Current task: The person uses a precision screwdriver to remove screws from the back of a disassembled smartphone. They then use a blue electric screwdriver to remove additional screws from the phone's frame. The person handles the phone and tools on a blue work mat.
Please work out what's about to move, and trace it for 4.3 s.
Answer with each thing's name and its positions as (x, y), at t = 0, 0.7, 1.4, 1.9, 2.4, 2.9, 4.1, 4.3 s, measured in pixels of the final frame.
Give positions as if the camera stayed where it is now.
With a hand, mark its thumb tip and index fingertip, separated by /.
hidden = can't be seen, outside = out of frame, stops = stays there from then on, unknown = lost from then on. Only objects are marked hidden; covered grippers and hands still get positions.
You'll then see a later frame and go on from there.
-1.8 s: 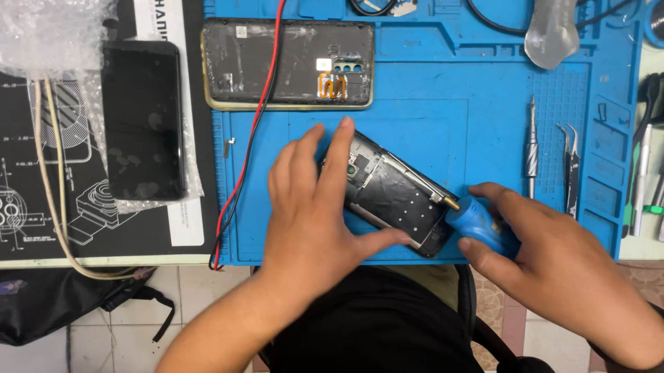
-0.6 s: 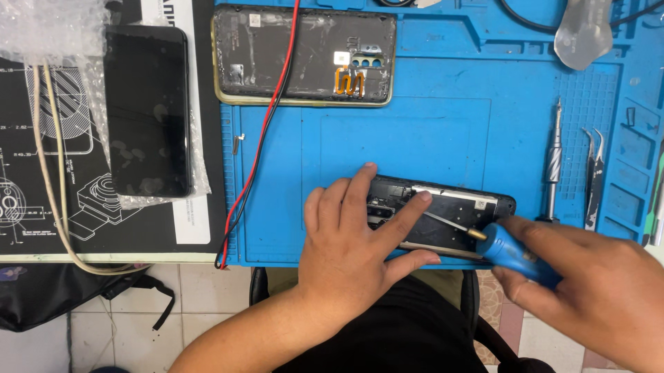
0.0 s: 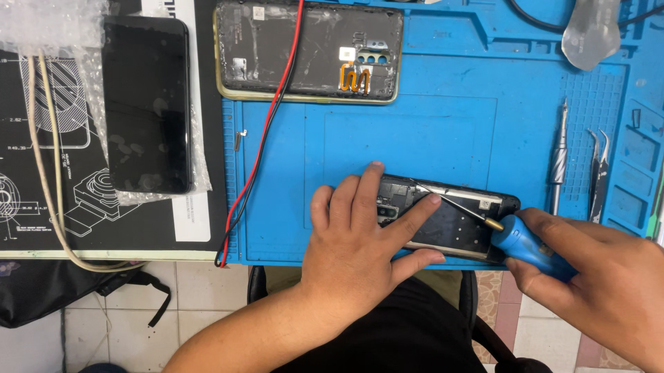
opened black smartphone frame: (443, 218) (443, 217) (443, 216) (441, 216) (446, 198) stops
blue electric screwdriver: (531, 249) (528, 241) (520, 250) (557, 242) (526, 259) (518, 256) (519, 252) (520, 251)
left hand: (441, 260)/(436, 198) (441, 260)/(437, 196) (441, 260)/(433, 189) (405, 252)/(357, 155) (400, 241)/(351, 154) (414, 244)/(367, 160) (419, 241)/(374, 164) (419, 241)/(375, 165)
right hand: (508, 262)/(528, 213) (504, 256)/(521, 206) (496, 266)/(514, 215) (527, 260)/(546, 208) (510, 271)/(515, 222) (505, 268)/(508, 223) (507, 263)/(509, 219) (508, 262)/(509, 220)

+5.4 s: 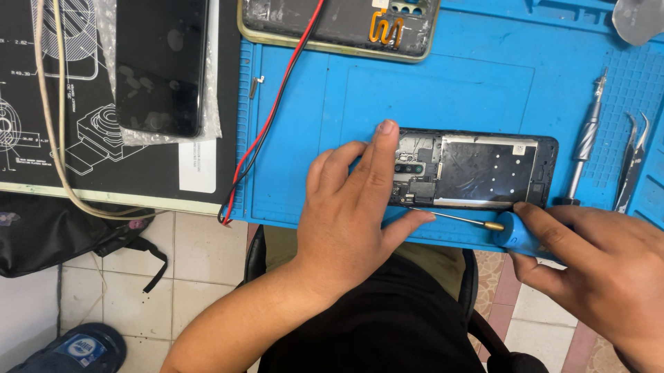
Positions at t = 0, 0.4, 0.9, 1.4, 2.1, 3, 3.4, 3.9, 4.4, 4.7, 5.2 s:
opened black smartphone frame: (472, 170) (473, 170) (474, 169) (473, 169) (472, 169) (470, 177) (470, 178) (471, 184) stops
blue electric screwdriver: (530, 238) (523, 239) (525, 238) (521, 238) (518, 246) (466, 299) (458, 307) (451, 314) (451, 310) (446, 308) (435, 310)
left hand: (429, 216)/(386, 123) (428, 216)/(388, 126) (429, 219)/(392, 127) (430, 219)/(392, 127) (408, 222)/(386, 112) (385, 227)/(385, 123) (382, 230)/(384, 128) (388, 233)/(396, 140) (399, 244)/(398, 137) (389, 234)/(403, 140) (388, 232)/(391, 136)
right hand: (516, 248)/(523, 204) (508, 254)/(515, 205) (510, 251)/(517, 203) (505, 254)/(513, 203) (500, 261)/(512, 212) (445, 300)/(469, 269) (441, 311)/(464, 277) (432, 316)/(456, 285) (429, 313)/(455, 282) (425, 310)/(449, 278) (418, 315)/(441, 284)

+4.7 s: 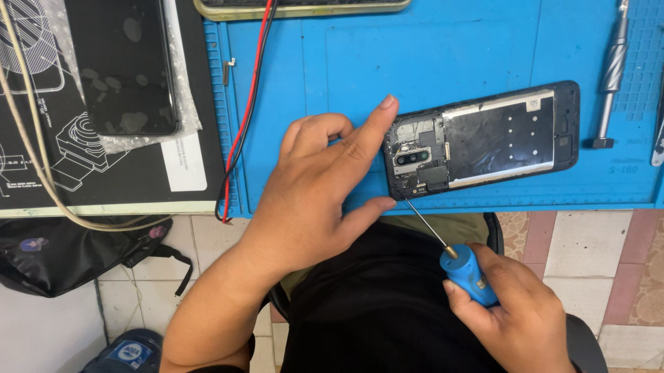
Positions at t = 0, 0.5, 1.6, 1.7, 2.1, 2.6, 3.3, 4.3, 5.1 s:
blue electric screwdriver: (469, 277) (458, 280) (469, 312) (477, 316) (494, 322) (476, 306) (477, 313) (476, 312) (464, 303)
left hand: (397, 207)/(396, 100) (395, 205)/(383, 98) (399, 205)/(396, 107) (401, 205)/(398, 109) (403, 202)/(389, 94) (404, 206)/(381, 86) (408, 205)/(384, 87) (410, 206)/(387, 90) (411, 207)/(390, 91)
right hand: (448, 281)/(469, 246) (440, 287)/(461, 253) (454, 323)/(462, 279) (468, 325)/(466, 282) (516, 315)/(465, 302) (473, 309)/(463, 275) (471, 321)/(461, 279) (466, 316)/(459, 282) (454, 310)/(454, 277)

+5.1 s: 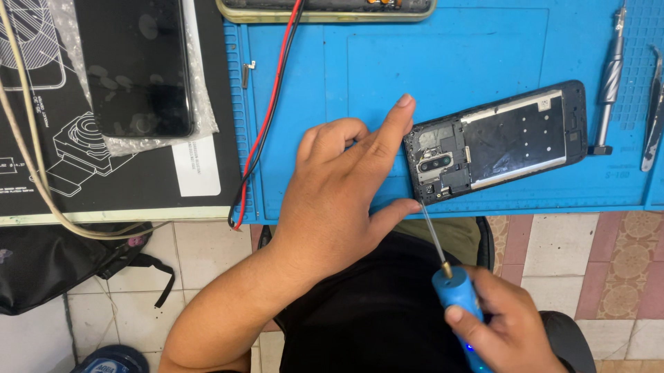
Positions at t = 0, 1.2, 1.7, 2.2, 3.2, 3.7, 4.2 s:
blue electric screwdriver: (460, 306) (455, 307) (452, 306) (450, 305) (448, 302) stops
right hand: (451, 312)/(449, 280) (444, 314)/(444, 285) (441, 311)/(444, 280) (438, 311)/(441, 282) (438, 305)/(435, 274) stops

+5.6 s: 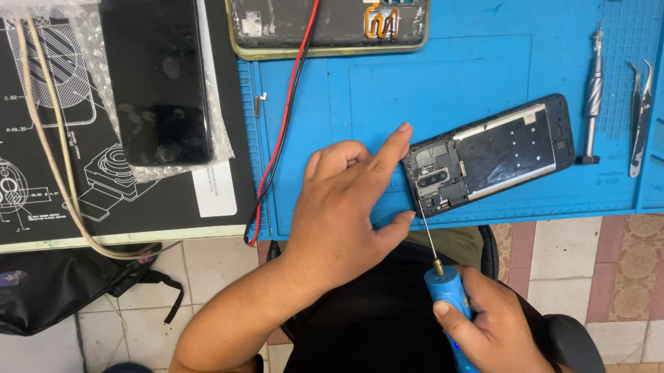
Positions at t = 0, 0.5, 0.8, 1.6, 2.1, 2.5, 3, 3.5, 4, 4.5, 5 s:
blue electric screwdriver: (450, 300) (448, 294) (447, 294) (450, 291) (448, 291) (448, 288) (450, 288) (454, 290) (453, 288) stops
right hand: (438, 307)/(442, 280) (436, 300)/(441, 271) (434, 299)/(437, 269) (436, 296)/(440, 270) (437, 295)/(440, 266) (436, 290)/(441, 267) (438, 291)/(447, 280) (442, 295)/(457, 291) (437, 288)/(451, 281) (441, 293)/(451, 281) (443, 288)/(449, 271)

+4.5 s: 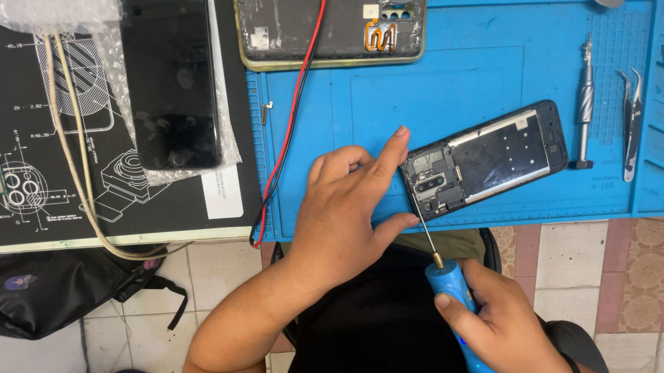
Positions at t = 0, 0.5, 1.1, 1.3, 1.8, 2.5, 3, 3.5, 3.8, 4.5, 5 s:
opened black smartphone frame: (483, 161) (484, 160) (482, 159) (482, 159) (482, 159) (482, 159) (484, 160) (455, 161) (421, 158) (398, 158) (394, 158)
blue electric screwdriver: (453, 295) (455, 290) (498, 311) (510, 298) (537, 268) (568, 233) (538, 281) (501, 304) (509, 289) (479, 285) (479, 285)
left hand: (415, 226)/(404, 128) (415, 226)/(403, 127) (425, 329)/(409, 319) (425, 328)/(404, 323) (353, 280)/(346, 275) (272, 98)/(266, 87) (406, 221)/(391, 153) (413, 217)/(430, 121) (390, 224)/(405, 144) (450, 284)/(484, 211) (444, 284)/(484, 207)
right hand: (441, 299)/(451, 288) (443, 295)/(449, 278) (468, 328)/(466, 312) (466, 317)/(470, 309) (507, 277)/(513, 267) (566, 208)/(555, 211) (567, 250)/(517, 253) (517, 299)/(471, 253) (508, 289)/(493, 250) (475, 287)/(465, 249) (473, 285)/(462, 247)

